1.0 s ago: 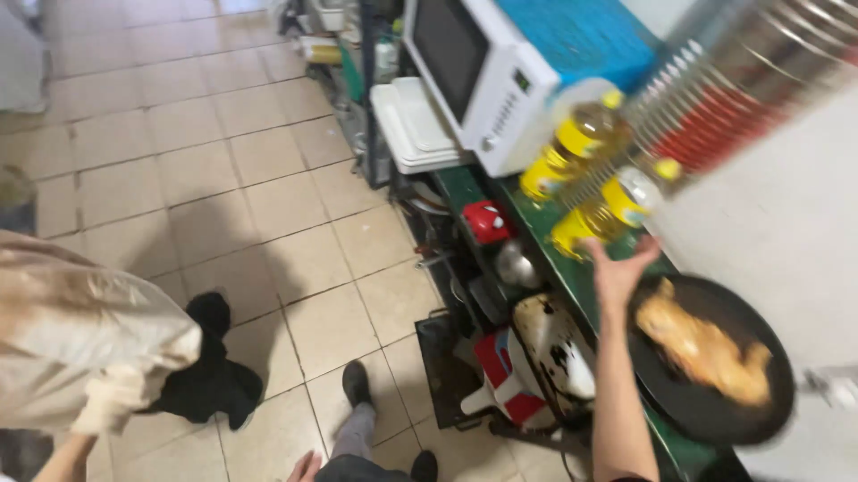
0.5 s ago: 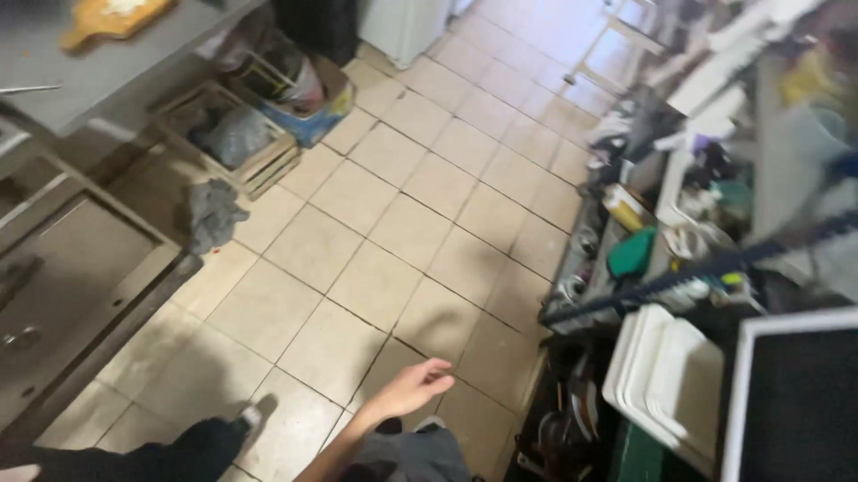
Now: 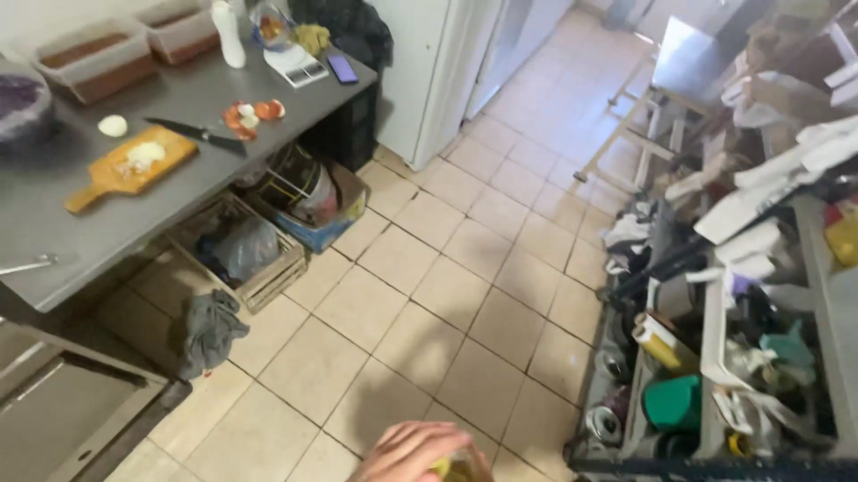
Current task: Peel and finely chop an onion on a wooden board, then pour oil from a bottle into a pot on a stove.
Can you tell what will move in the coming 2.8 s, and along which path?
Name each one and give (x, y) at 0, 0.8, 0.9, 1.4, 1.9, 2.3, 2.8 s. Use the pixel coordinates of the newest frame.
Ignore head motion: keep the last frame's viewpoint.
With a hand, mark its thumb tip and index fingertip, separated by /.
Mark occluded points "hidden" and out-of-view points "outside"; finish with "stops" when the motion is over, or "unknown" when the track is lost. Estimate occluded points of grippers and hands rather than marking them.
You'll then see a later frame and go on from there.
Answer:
oil bottle with yellow label: (459, 471) (144, 178) (141, 160) (72, 112) outside (3, 349) outside
small clear bottle cap: hidden outside outside outside (18, 286) hidden hidden
left hand: (441, 470)/(458, 433) outside outside outside (24, 270)/outside outside outside

